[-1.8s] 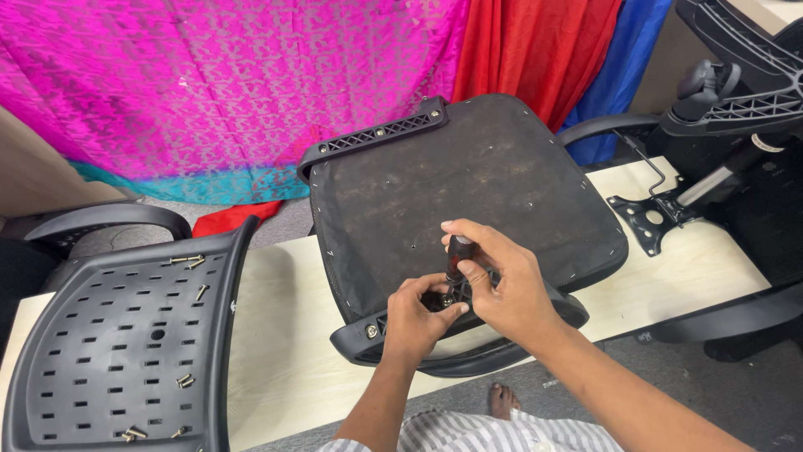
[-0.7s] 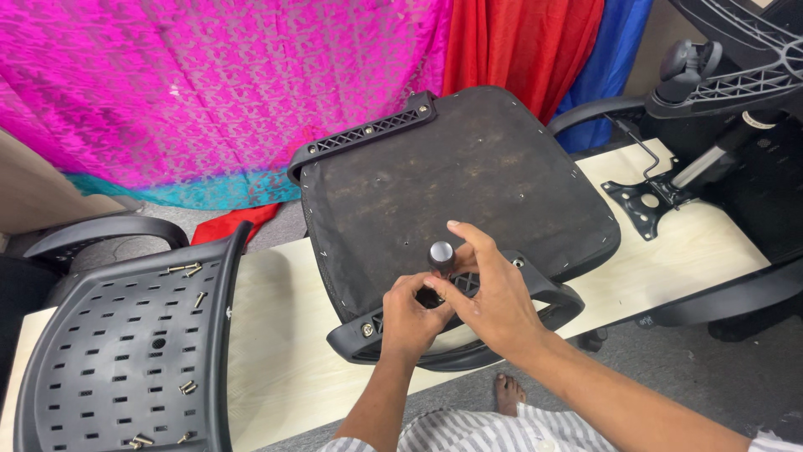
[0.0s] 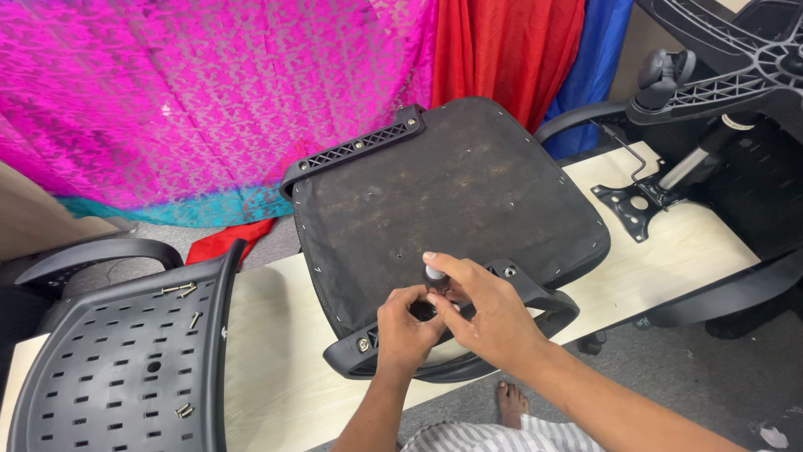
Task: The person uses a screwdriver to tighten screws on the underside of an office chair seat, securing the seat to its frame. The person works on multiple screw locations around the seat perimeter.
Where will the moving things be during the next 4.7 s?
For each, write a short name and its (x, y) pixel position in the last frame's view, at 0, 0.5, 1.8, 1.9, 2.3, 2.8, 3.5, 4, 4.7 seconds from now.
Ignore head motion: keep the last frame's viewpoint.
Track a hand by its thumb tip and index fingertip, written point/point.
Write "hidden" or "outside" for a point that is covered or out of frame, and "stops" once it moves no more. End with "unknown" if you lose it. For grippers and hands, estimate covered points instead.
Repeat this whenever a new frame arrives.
black and red screwdriver: (437, 282) (439, 266) hidden hidden (431, 280) (434, 278) hidden hidden hidden
left hand: (447, 305)/(435, 292) (442, 304)/(436, 297) (446, 305)/(433, 297) (447, 305)/(434, 297) (451, 298)/(433, 289) (445, 288)/(438, 268) (440, 296)/(425, 279) (446, 289)/(438, 281) (436, 299)/(423, 296)
right hand: (433, 303)/(433, 255) (429, 275)/(434, 243) (438, 290)/(435, 266) (436, 292)/(430, 272) (445, 280)/(433, 279) (443, 301)/(438, 271) (428, 292)/(421, 276) (445, 287)/(437, 266) (425, 292)/(427, 279)

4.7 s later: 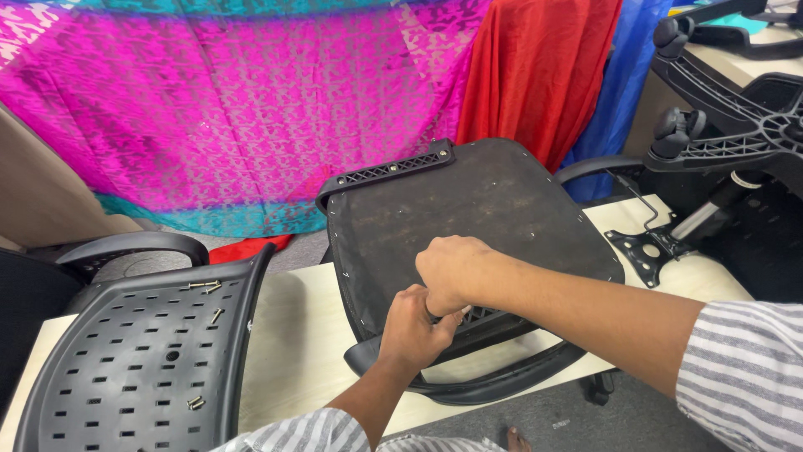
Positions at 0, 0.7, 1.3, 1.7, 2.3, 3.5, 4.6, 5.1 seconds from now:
black and red screwdriver: hidden hidden (441, 298) (448, 269) (447, 283) (472, 262) (476, 280) (471, 275)
left hand: (462, 312)/(449, 309) (471, 312)/(464, 296) (468, 303)/(462, 297) (463, 303)/(456, 287) (465, 310)/(459, 293) (471, 304)/(462, 281) (472, 361)/(444, 384) (462, 321)/(457, 341)
right hand: (453, 303)/(456, 293) (470, 300)/(467, 285) (468, 312)/(458, 303) (439, 293)/(468, 271) (463, 301)/(454, 280) (450, 272)/(463, 238) (473, 272)/(469, 242) (470, 272)/(461, 230)

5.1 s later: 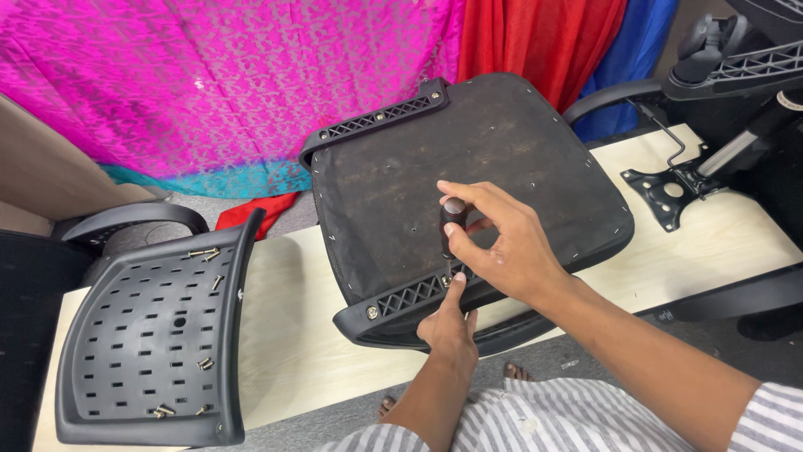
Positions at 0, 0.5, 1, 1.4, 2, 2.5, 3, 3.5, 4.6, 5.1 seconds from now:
black and red screwdriver: (452, 234) (474, 239) (466, 236) (463, 237) (466, 225) (466, 224) (473, 219) (485, 221) (482, 229) (465, 239)
left hand: (462, 275)/(460, 294) (463, 276)/(462, 295) (465, 274)/(454, 299) (466, 275)/(449, 306) (467, 276)/(452, 309) (467, 275)/(457, 308) (467, 276)/(458, 307) (466, 274)/(449, 307) (465, 275)/(453, 305) (464, 279)/(458, 313)
right hand: (451, 230)/(438, 185) (460, 229)/(475, 209) (463, 245)/(447, 209) (452, 232)/(460, 174) (453, 239)/(463, 187) (466, 227)/(468, 203) (464, 235)/(470, 221) (467, 235)/(465, 220) (456, 255)/(465, 226) (452, 266)/(467, 220)

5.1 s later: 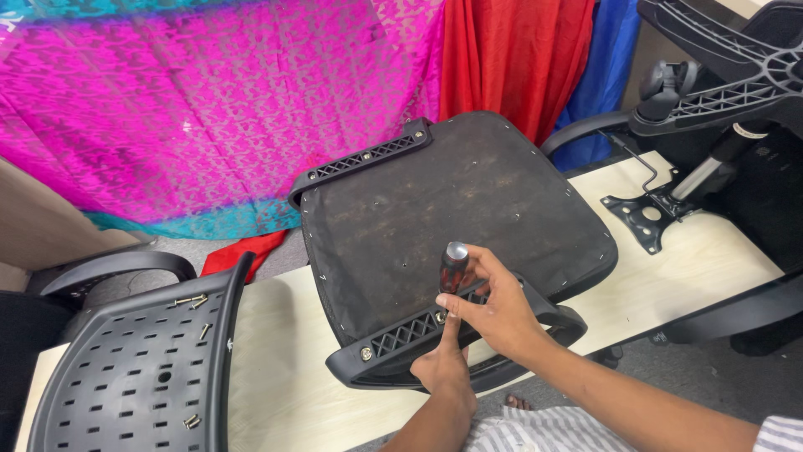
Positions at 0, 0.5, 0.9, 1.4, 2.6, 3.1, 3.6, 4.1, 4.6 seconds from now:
black and red screwdriver: (452, 275) (470, 267) (467, 271) (461, 263) (474, 277) (473, 274) (462, 265) (456, 266) (479, 289)
left hand: (454, 312)/(450, 346) (457, 310)/(455, 344) (456, 309)/(451, 346) (456, 313)/(449, 348) (454, 309)/(461, 336) (456, 311)/(459, 338) (456, 311)/(457, 342) (459, 312)/(464, 338) (458, 314)/(463, 339)
right hand: (441, 303)/(452, 256) (448, 296)/(454, 258) (442, 294)/(452, 255) (456, 290)/(456, 255) (443, 296)/(446, 267) (445, 298)/(459, 254) (454, 291)/(453, 256) (446, 299)/(450, 267) (457, 301)/(464, 284)

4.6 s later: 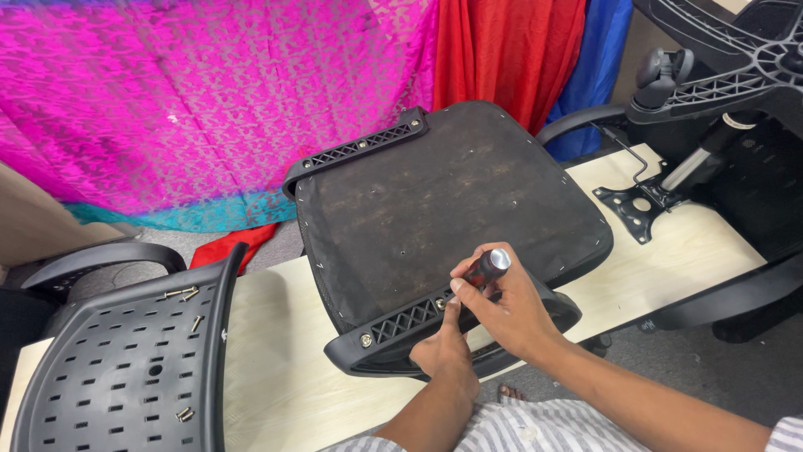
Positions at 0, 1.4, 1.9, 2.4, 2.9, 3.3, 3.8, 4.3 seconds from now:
black and red screwdriver: (481, 274) (476, 288) (476, 275) (462, 269) (462, 259) (461, 250) (461, 239) (474, 234)
silver screw: (442, 303) (447, 303) (447, 300) (456, 300) (464, 304) (468, 302) (488, 289) (502, 286)
left hand: (455, 301)/(459, 326) (496, 289)/(491, 304) (499, 258)/(491, 282) (493, 268)/(478, 307) (495, 274)/(483, 306) (503, 269)/(480, 309) (504, 268)/(489, 305) (506, 277)/(504, 296)
right hand: (459, 286)/(466, 269) (463, 297)/(471, 279) (465, 282)/(478, 270) (479, 280)/(469, 263) (429, 292)/(481, 268) (461, 262)/(465, 238) (468, 251)/(449, 232) (457, 247)/(449, 194)

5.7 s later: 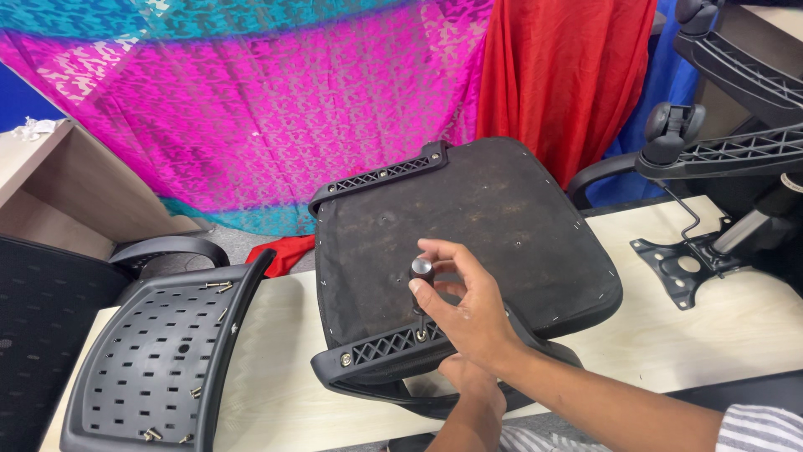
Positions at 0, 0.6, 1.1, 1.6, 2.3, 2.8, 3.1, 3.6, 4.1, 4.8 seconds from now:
black and red screwdriver: (422, 284) (425, 282) (426, 291) (415, 288) (440, 277) (437, 295) (428, 297) (436, 297) (424, 290) (422, 296)
left hand: (486, 325)/(483, 344) (478, 327)/(482, 339) (470, 328)/(478, 334) (464, 332)/(471, 333) (477, 328)/(483, 339) (486, 323)/(476, 331) (482, 324)/(477, 327) (482, 320)/(470, 319) (477, 319)/(465, 322) (473, 321)/(463, 327)
right hand: (418, 288)/(419, 248) (429, 279)/(418, 254) (410, 307)/(419, 289) (410, 314)/(412, 297) (431, 300)/(417, 293) (420, 322)/(418, 265) (423, 330)/(424, 256) (418, 325)/(422, 298) (427, 318)/(414, 278) (406, 327)/(414, 286)

